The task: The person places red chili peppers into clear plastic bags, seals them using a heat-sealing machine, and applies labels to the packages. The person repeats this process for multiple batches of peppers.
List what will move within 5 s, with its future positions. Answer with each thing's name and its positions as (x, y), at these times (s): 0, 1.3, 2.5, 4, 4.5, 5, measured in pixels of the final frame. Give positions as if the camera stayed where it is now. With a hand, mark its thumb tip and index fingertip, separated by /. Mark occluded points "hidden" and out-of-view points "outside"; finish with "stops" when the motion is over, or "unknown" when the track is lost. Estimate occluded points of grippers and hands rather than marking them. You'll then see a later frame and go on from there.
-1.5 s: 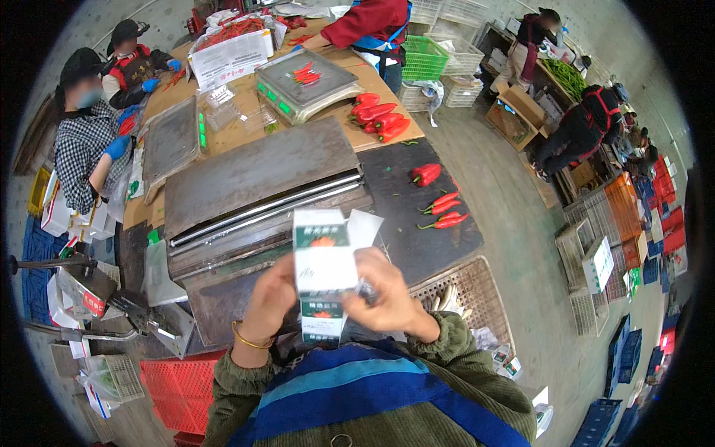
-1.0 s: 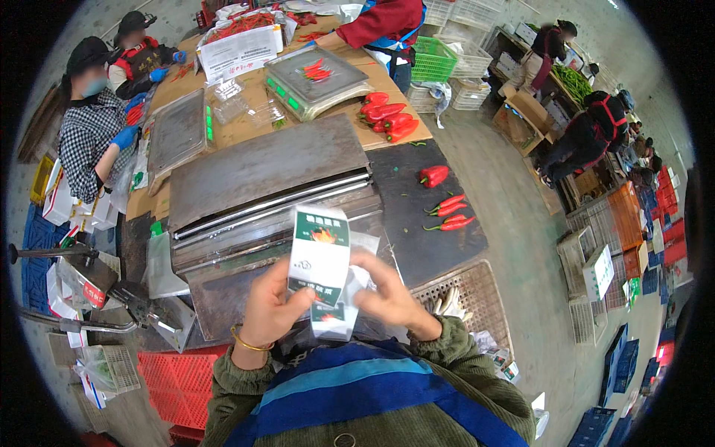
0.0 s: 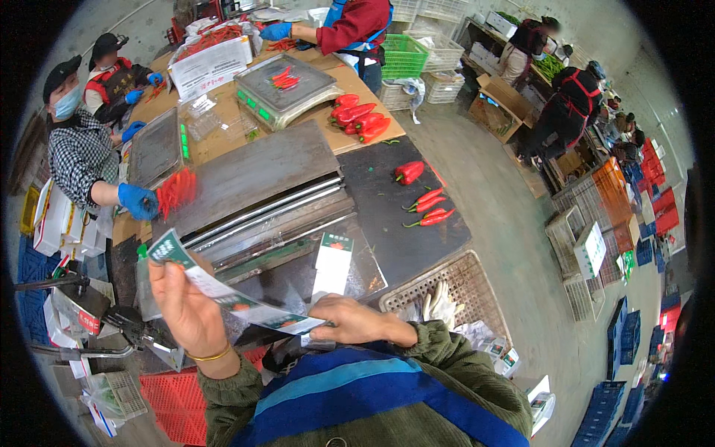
strip of green and white labels: (251, 310) (371, 201) stops
clear tray of red chili peppers: (175, 192) (175, 192) (175, 192) (204, 183) (206, 188) (213, 193)
left hand: (167, 267)/(161, 236) (142, 343)/(146, 328) (180, 197)/(193, 197) (226, 199)/(219, 179) (208, 202)/(199, 184) (188, 199)/(197, 195)
right hand: (314, 334)/(306, 313) (378, 179)/(385, 159) (252, 189)/(255, 176) (248, 170)/(250, 170) (242, 173)/(246, 160) (250, 176)/(256, 169)

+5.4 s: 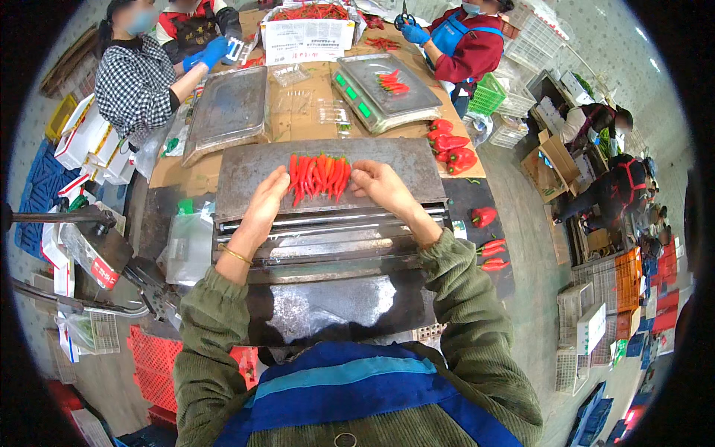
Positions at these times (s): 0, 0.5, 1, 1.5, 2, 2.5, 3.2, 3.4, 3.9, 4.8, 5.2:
clear tray of red chili peppers: (320, 178) (319, 179) (319, 179) (319, 179) (319, 179) (319, 179) (307, 178) (314, 178) (314, 177) (326, 301) (327, 307)
sheet of clear plastic wrap: hidden (323, 240) (320, 243) (319, 249) (318, 244) (319, 176) (301, 176) (307, 176) (305, 175) (325, 294) (326, 298)
left hand: (284, 175)/(285, 170) (245, 235)/(252, 239) (272, 250)/(272, 260) (262, 246)/(246, 267) (247, 243)/(230, 272) (275, 147)/(282, 156) (292, 152)/(286, 153) (295, 150)/(288, 157) (282, 148)/(283, 153) (285, 284)/(270, 269) (291, 286)/(289, 286)
right hand: (353, 174)/(350, 169) (402, 217)/(392, 227) (371, 239)/(362, 244) (374, 241)/(367, 255) (397, 244)/(400, 272) (360, 143)/(348, 149) (316, 156)/(324, 152) (323, 157)/(334, 151) (331, 144)/(337, 153) (363, 283)/(362, 278) (370, 283)/(374, 285)

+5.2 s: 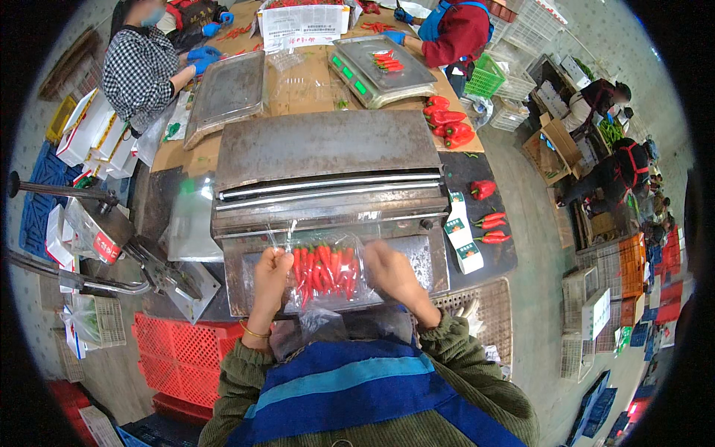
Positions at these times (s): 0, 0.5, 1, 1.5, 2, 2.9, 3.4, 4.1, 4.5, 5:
clear tray of red chili peppers: (324, 272) (322, 275) (291, 298) (257, 316) (266, 332) (290, 327) stops
sheet of clear plastic wrap: (324, 266) (322, 269) (296, 291) (261, 311) (271, 330) (295, 323) stops
left hand: (289, 255)/(287, 255) (288, 252)/(286, 259) (268, 257)/(262, 268) (257, 268)/(247, 273) (203, 334)/(212, 342) (276, 293)/(292, 293) (276, 292)/(294, 291) (272, 288)/(290, 288) (272, 290)/(291, 295) (272, 293)/(284, 278)
right hand: (368, 249)/(371, 252) (351, 245)/(354, 227) (334, 283)/(326, 282) (294, 321)/(288, 324) (269, 283)/(273, 291) (317, 271)/(314, 276) (313, 258)/(316, 266) (292, 288)/(295, 294) (309, 283)/(312, 293) (332, 309)/(329, 308)

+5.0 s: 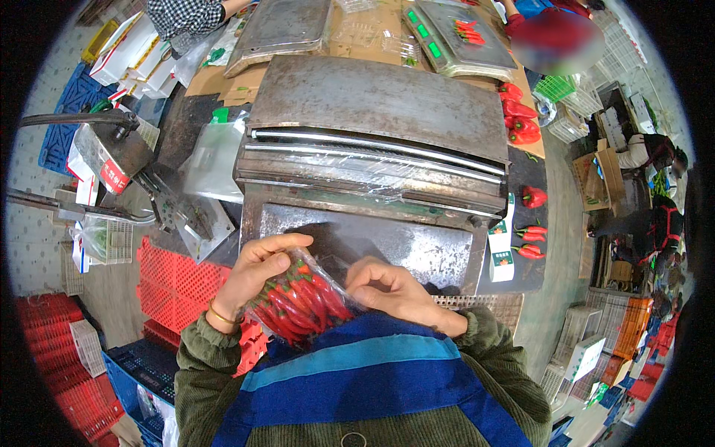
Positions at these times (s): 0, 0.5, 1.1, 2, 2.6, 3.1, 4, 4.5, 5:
clear tray of red chili peppers: (299, 302) (302, 301) (306, 302) (301, 182) (278, 273) (301, 297) stops
sheet of clear plastic wrap: (303, 297) (305, 296) (309, 298) (305, 185) (284, 271) (306, 291) (312, 293) (312, 292) (307, 294)
left hand: (290, 259)/(307, 243) (289, 255)/(307, 236) (300, 255)/(311, 246) (240, 198)/(301, 182) (255, 242)/(286, 235) (296, 256)/(318, 269) (314, 260)/(329, 278) (305, 259)/(321, 271) (302, 257)/(322, 265)
right hand: (353, 293)/(349, 291) (355, 304)/(356, 299) (324, 291)/(352, 293) (363, 171)/(343, 196) (353, 249)/(343, 258) (360, 274)/(361, 287) (350, 251)/(355, 260) (342, 245)/(340, 255) (330, 251)/(326, 240)

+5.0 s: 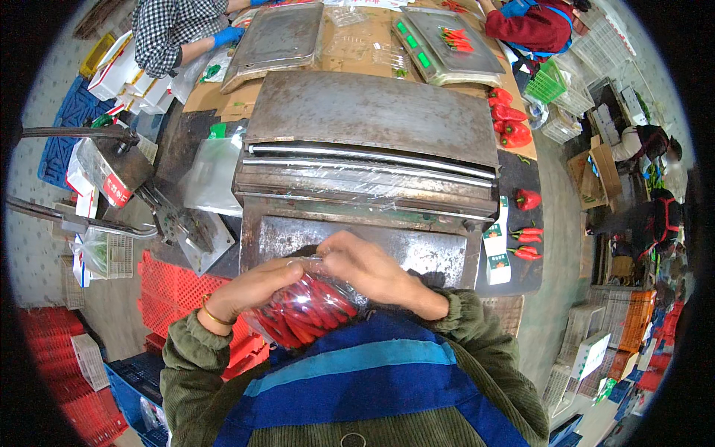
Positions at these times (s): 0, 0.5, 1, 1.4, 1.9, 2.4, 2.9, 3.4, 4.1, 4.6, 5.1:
clear tray of red chili peppers: (304, 307) (305, 311) (301, 312) (303, 313) (302, 314) (298, 314) (306, 312) (310, 312) (299, 235) (307, 236) (314, 234)
sheet of clear plastic wrap: (306, 302) (308, 305) (304, 308) (305, 307) (306, 306) (302, 307) (307, 307) (311, 306) (301, 232) (306, 232) (314, 229)
left hand: (301, 266)/(321, 274) (298, 277)/(320, 284) (295, 271)/(304, 284) (294, 268)/(306, 268) (295, 272)/(303, 263) (301, 266)/(305, 269) (309, 252)/(313, 257) (314, 246)/(318, 248) (290, 277)/(277, 217) (286, 255)/(289, 218) (252, 222)/(287, 206)
right hand: (328, 259)/(323, 250) (316, 237)/(324, 232) (301, 253)/(310, 254) (326, 279)/(329, 280) (351, 311)/(345, 307) (338, 319)/(355, 323) (317, 291)/(341, 295) (314, 284)/(343, 276) (345, 187)/(346, 223) (340, 213)/(325, 207) (355, 188)/(339, 196)

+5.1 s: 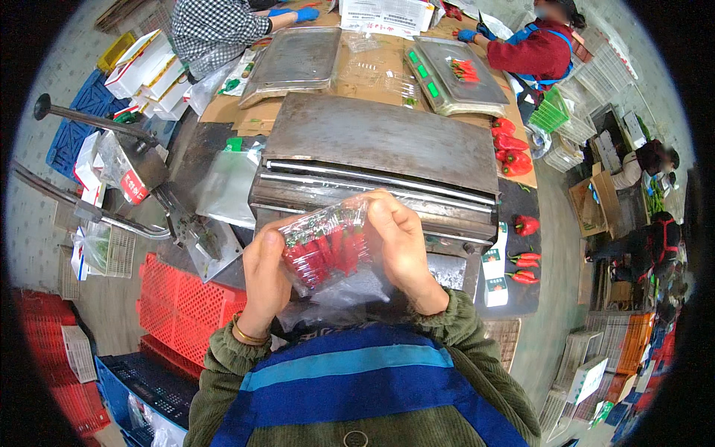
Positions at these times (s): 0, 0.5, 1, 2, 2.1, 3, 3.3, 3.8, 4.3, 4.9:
clear tray of red chili peppers: (326, 246) (331, 239) (350, 232) (352, 227) (357, 223) (340, 247) (333, 244) (303, 229) (318, 252) (329, 274)
sheet of clear plastic wrap: (326, 241) (330, 235) (350, 227) (352, 223) (357, 219) (339, 239) (332, 241) (307, 231) (321, 252) (331, 275)
left hand: (270, 230)/(302, 219) (272, 227)/(285, 248) (293, 235)/(304, 239) (299, 246)/(301, 246) (300, 247)/(304, 249) (282, 228)/(288, 228) (252, 226)/(284, 210) (258, 234)/(261, 202) (260, 235)/(285, 228) (287, 257)/(298, 246)
right hand: (366, 206)/(351, 213) (382, 205)/(364, 213) (410, 195)/(399, 214) (415, 198)/(399, 213) (417, 196)/(405, 209) (399, 215)/(379, 220) (383, 242)/(373, 230) (369, 261)/(373, 246) (351, 277)/(356, 291) (370, 259)/(373, 276)

